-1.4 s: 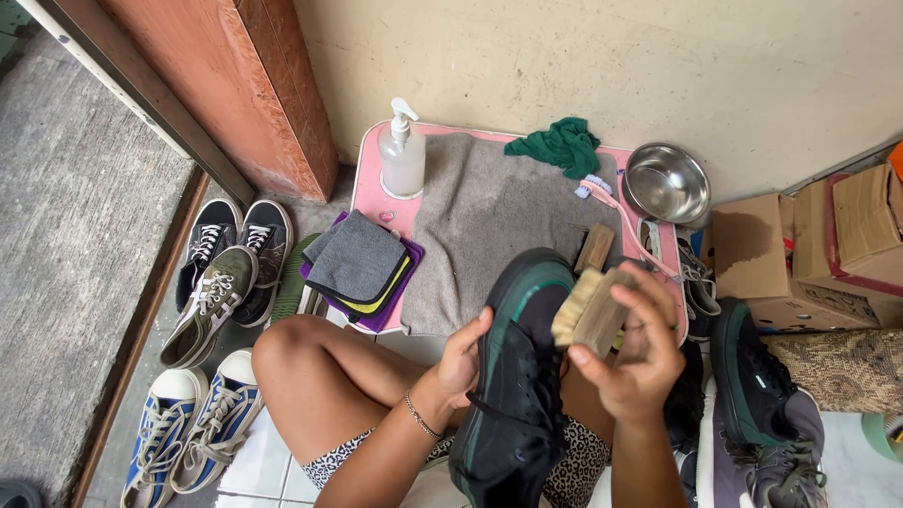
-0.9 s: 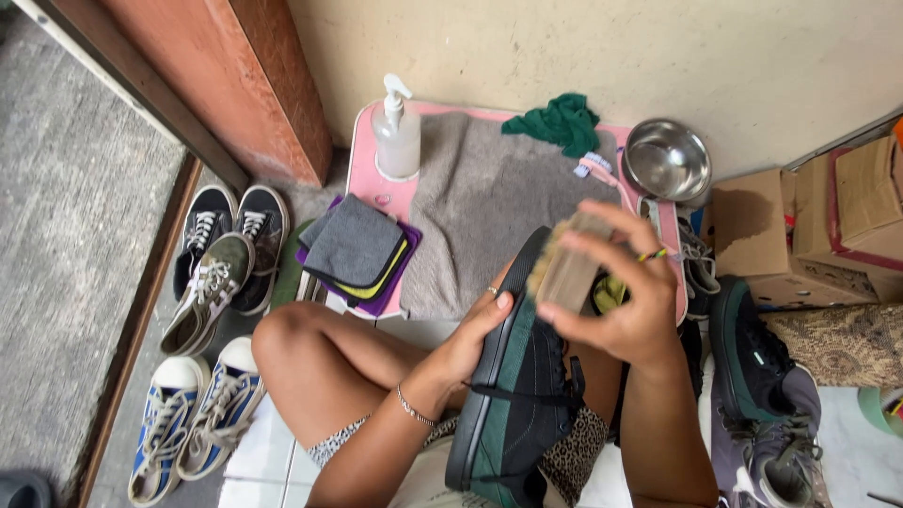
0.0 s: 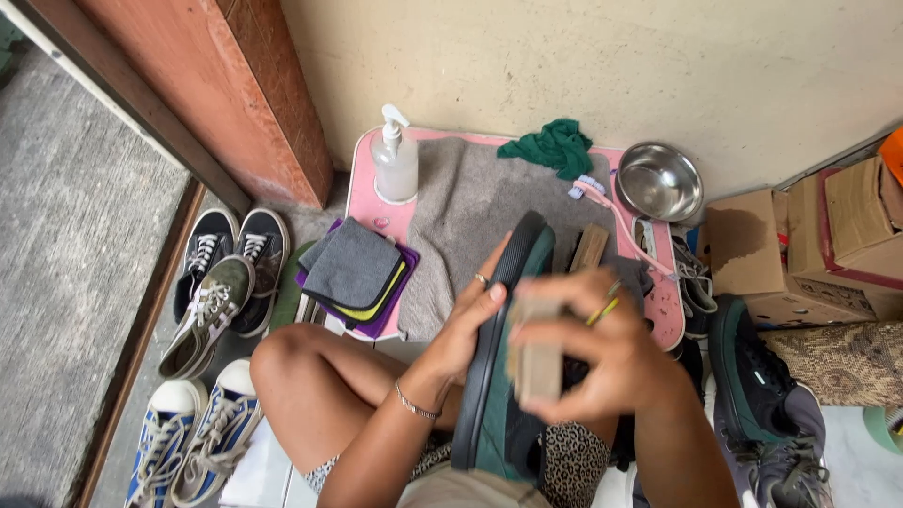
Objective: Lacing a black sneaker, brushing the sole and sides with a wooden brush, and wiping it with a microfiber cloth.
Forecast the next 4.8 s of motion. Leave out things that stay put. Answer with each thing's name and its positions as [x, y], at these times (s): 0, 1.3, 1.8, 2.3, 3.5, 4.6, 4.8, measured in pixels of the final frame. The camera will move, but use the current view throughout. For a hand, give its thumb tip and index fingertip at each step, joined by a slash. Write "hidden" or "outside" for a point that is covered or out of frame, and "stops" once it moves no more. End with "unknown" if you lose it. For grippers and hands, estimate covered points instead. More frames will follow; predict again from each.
black and green sneaker: [505, 346] [496, 325] [483, 349] [495, 345] [474, 312] [513, 275] [507, 268]
wooden shoe brush: [535, 353] [514, 403] [565, 312] [575, 284] [562, 258] [586, 244] [593, 240]
left hand: [499, 288]/[512, 237] [465, 263]/[513, 277] [443, 264]/[491, 260] [450, 277]/[504, 269] [417, 250]/[487, 235] [456, 257]/[379, 223] [442, 253]/[375, 226]
right hand: [519, 396]/[517, 337] [503, 464]/[486, 390] [544, 348]/[570, 292] [542, 314]/[581, 262] [526, 282]/[554, 248] [599, 330]/[648, 264] [595, 337]/[642, 262]

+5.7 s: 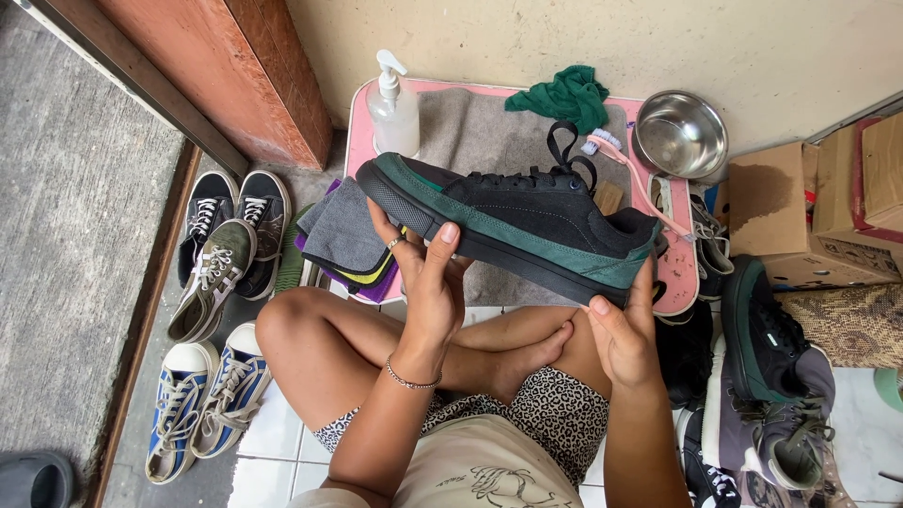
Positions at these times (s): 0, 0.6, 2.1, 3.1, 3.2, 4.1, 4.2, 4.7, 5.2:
black and green sneaker: [514, 229] [569, 226] [538, 244] [524, 267] [520, 267] [524, 251] [522, 251] [521, 248] [530, 255]
left hand: [454, 224]/[371, 194] [459, 234]/[416, 195] [428, 237]/[415, 211] [506, 277]/[448, 194] [510, 275]/[445, 198] [561, 294]/[458, 199] [560, 294]/[459, 199] [561, 291]/[473, 203] [564, 309]/[493, 218]
right hand: [592, 297]/[637, 229] [697, 266]/[690, 225] [595, 294]/[622, 239] [534, 361]/[529, 317] [536, 367]/[524, 320] [586, 339]/[524, 327] [579, 338]/[512, 329] [575, 329]/[507, 322] [572, 331]/[518, 314]

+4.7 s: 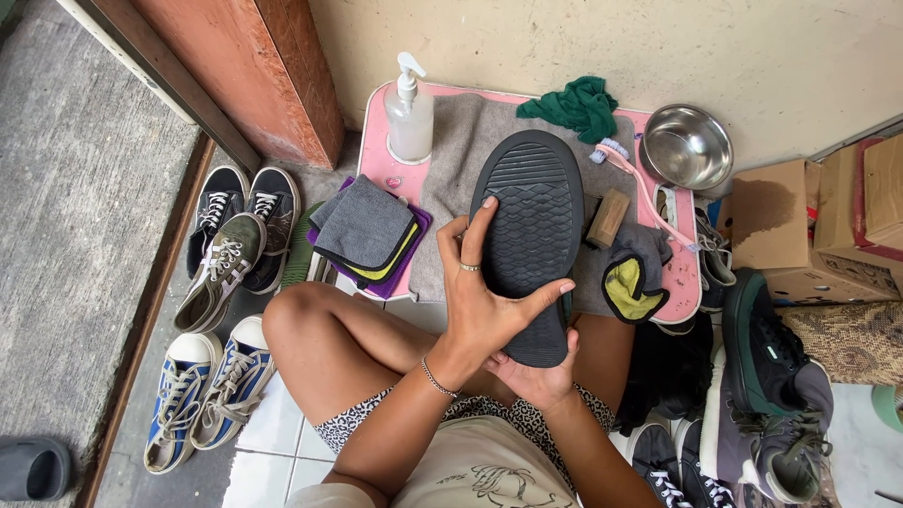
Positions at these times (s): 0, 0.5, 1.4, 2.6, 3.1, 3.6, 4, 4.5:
black and green sneaker: [529, 246] [539, 252] [532, 259] [525, 275] [506, 250] [474, 241] [487, 257] [522, 265]
left hand: [569, 286]/[488, 196] [571, 303]/[507, 210] [552, 299]/[500, 217] [453, 260]/[418, 180] [457, 256]/[513, 207] [433, 243]/[477, 230] [455, 263]/[472, 235] [498, 289]/[502, 241]
right hand: [578, 330]/[511, 321] [576, 329]/[523, 311] [563, 345]/[533, 302] [561, 345]/[592, 288] [513, 344]/[544, 307] [516, 371]/[539, 317] [621, 306]/[629, 305] [593, 322]/[586, 300]

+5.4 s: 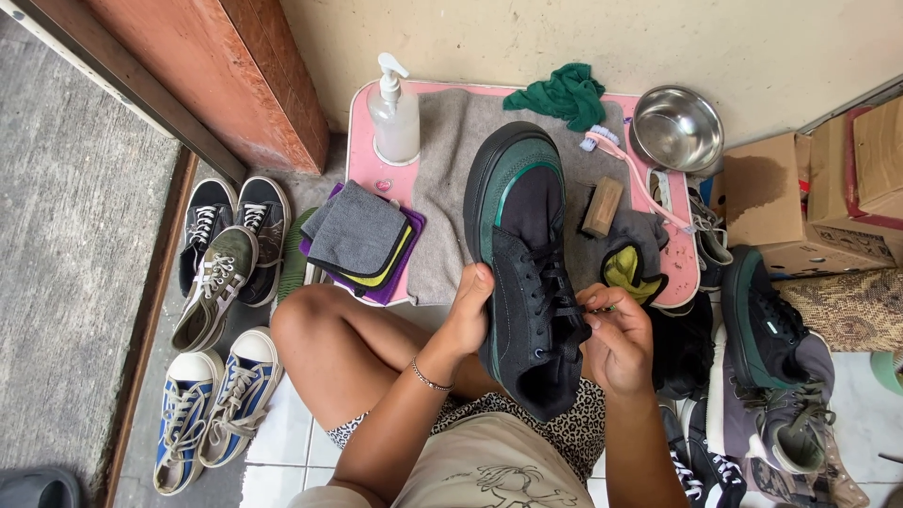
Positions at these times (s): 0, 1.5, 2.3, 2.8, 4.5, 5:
black and green sneaker: [525, 271] [569, 248] [479, 190] [505, 179] [538, 175] [538, 175]
wooden shoe brush: [545, 209] [545, 209] [545, 209] [553, 206] [573, 180] [573, 180]
left hand: [486, 254]/[516, 283] [558, 351]/[521, 221] [462, 272]/[448, 215] [477, 245]/[474, 195] unknown
right hand: [591, 321]/[594, 309] [521, 327]/[518, 296] [569, 277]/[576, 246] [537, 239]/[545, 179] [634, 262]/[651, 253] [571, 241]/[576, 220]

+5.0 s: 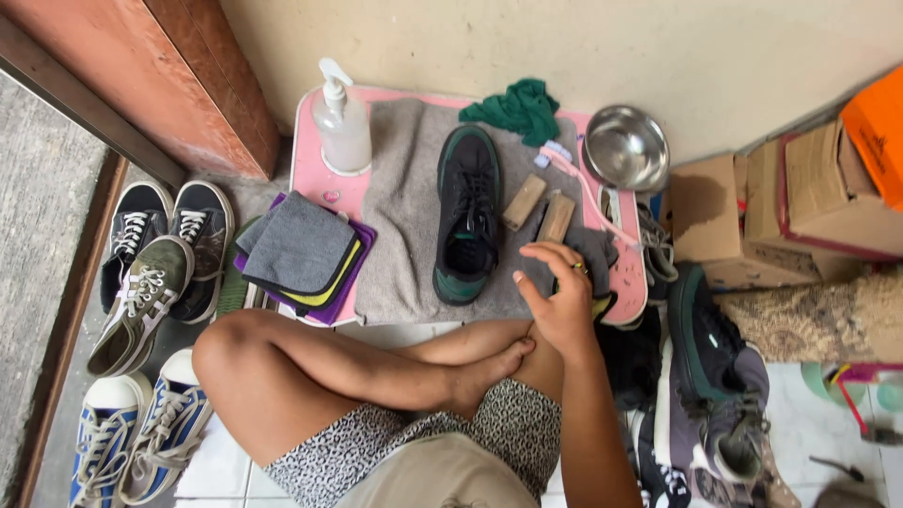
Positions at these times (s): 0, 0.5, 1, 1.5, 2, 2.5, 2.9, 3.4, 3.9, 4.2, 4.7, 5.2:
gray and yellow microfiber cloth: [598, 268] [598, 268] [598, 268] [587, 285] [625, 276] [609, 318] [516, 338] [455, 299] [441, 375] [460, 425] [479, 331] [519, 333]
right hand: [520, 269]/[524, 248] [519, 258]/[523, 237] [513, 281]/[516, 268] [574, 279]/[598, 250] [638, 280]/[638, 268] [629, 260]/[656, 218] [612, 290]/[634, 249] [532, 301]/[563, 289] [588, 352]/[573, 336] [511, 369]/[525, 375] [483, 294]/[506, 297] [538, 287]/[572, 287]

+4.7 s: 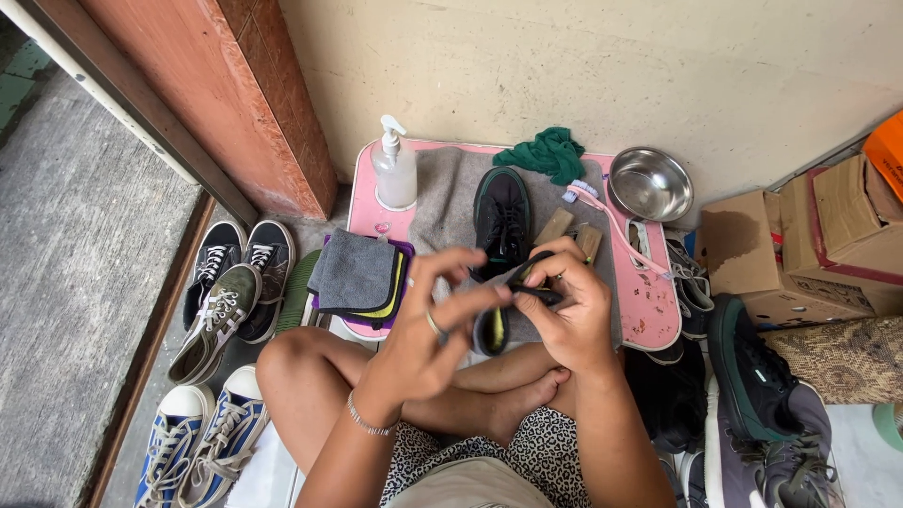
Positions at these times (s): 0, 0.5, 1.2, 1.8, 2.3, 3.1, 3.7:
gray and yellow microfiber cloth: [511, 303] [544, 300] [555, 306] [555, 299] [502, 313] [422, 308] [369, 271]
left hand: [471, 317]/[509, 291] [521, 315]/[509, 282] [525, 271]/[532, 258] [509, 323]/[526, 308] [487, 328]/[481, 278] [415, 329]/[385, 265] [361, 285]/[348, 237]
right hand: [515, 285]/[534, 288] [563, 280]/[593, 280] [613, 279]/[631, 293] [629, 227]/[612, 217] [535, 343]/[567, 270] [459, 270]/[457, 268] [487, 293]/[487, 287]

